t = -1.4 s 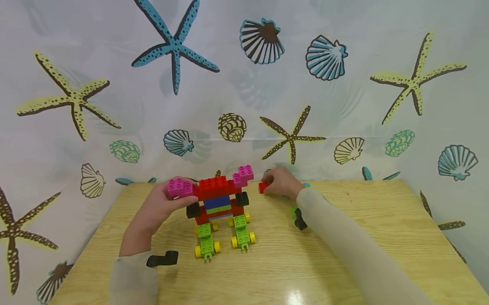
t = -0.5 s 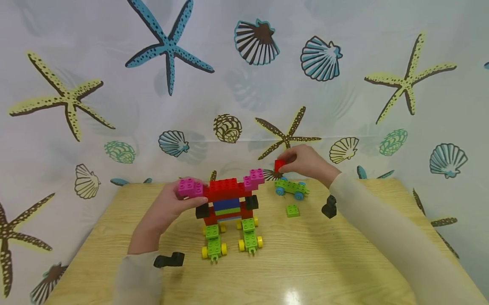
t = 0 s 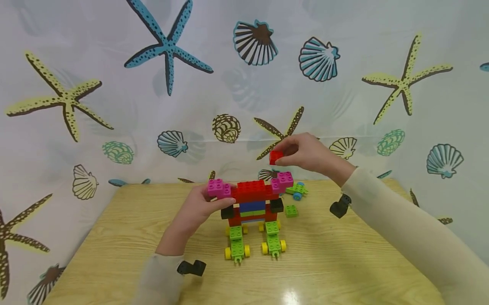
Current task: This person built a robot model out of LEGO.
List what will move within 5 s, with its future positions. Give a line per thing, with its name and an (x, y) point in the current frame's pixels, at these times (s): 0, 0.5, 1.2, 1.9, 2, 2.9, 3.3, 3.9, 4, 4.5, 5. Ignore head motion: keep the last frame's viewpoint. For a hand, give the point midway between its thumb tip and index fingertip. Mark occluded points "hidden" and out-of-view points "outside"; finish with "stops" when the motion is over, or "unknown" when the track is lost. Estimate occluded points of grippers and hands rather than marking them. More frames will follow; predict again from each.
small red LEGO brick: (276, 158) (263, 177) (259, 181) (258, 182) (259, 183) (259, 184) (259, 184) (240, 181) stops
right hand: (259, 157) (248, 175) (244, 182) (243, 184) (243, 184) (245, 183) (248, 178) (270, 163) (272, 165) (277, 183) (277, 197)

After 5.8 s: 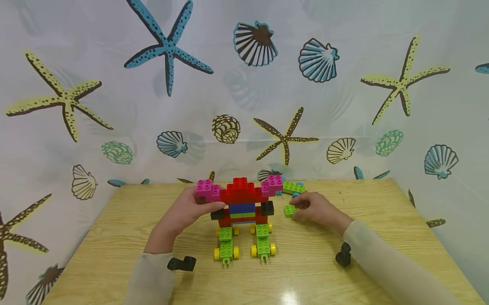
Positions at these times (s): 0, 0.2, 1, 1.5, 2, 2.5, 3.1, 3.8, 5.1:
multicolored LEGO robot model: (242, 214) (243, 214) (242, 215) (243, 214) (242, 214) (250, 214) (257, 215) stops
small lime green LEGO brick: (290, 210) (290, 210) (297, 200) (300, 185) (290, 165) (260, 169) (254, 178) stops
left hand: (213, 193) (213, 193) (213, 193) (213, 192) (213, 192) (221, 193) (228, 194) stops
right hand: (273, 204) (274, 204) (279, 195) (283, 181) (274, 165) (249, 167) (244, 175) (244, 178) (264, 164)

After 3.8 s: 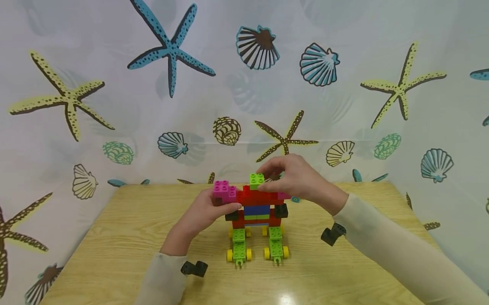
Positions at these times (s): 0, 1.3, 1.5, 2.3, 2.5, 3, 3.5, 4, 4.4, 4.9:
multicolored LEGO robot model: (257, 216) (256, 218) (256, 219) (256, 219) (256, 219) (256, 219) (256, 219) (256, 219) (257, 219) (266, 218)
green LEGO car base with blue wheels: (296, 198) (296, 198) (296, 198) (296, 198) (299, 191) (299, 192) (301, 190) (298, 180) (296, 166) (282, 156)
right hand: (244, 179) (264, 166) (271, 169) (282, 186) (281, 188) (279, 190) (283, 188) (289, 180) (289, 168) (279, 160)

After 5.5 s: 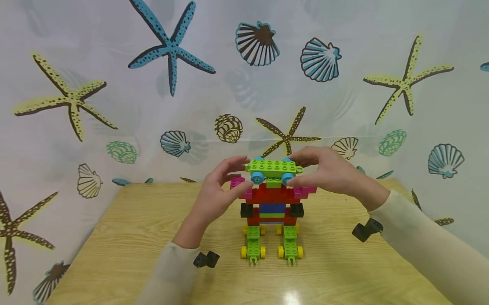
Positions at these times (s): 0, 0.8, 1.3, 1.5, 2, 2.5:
left hand: (236, 169) (242, 171) (242, 174) (239, 177) (231, 200) (233, 203)
right hand: (272, 168) (272, 172) (271, 173) (276, 170) (284, 199) (278, 206)

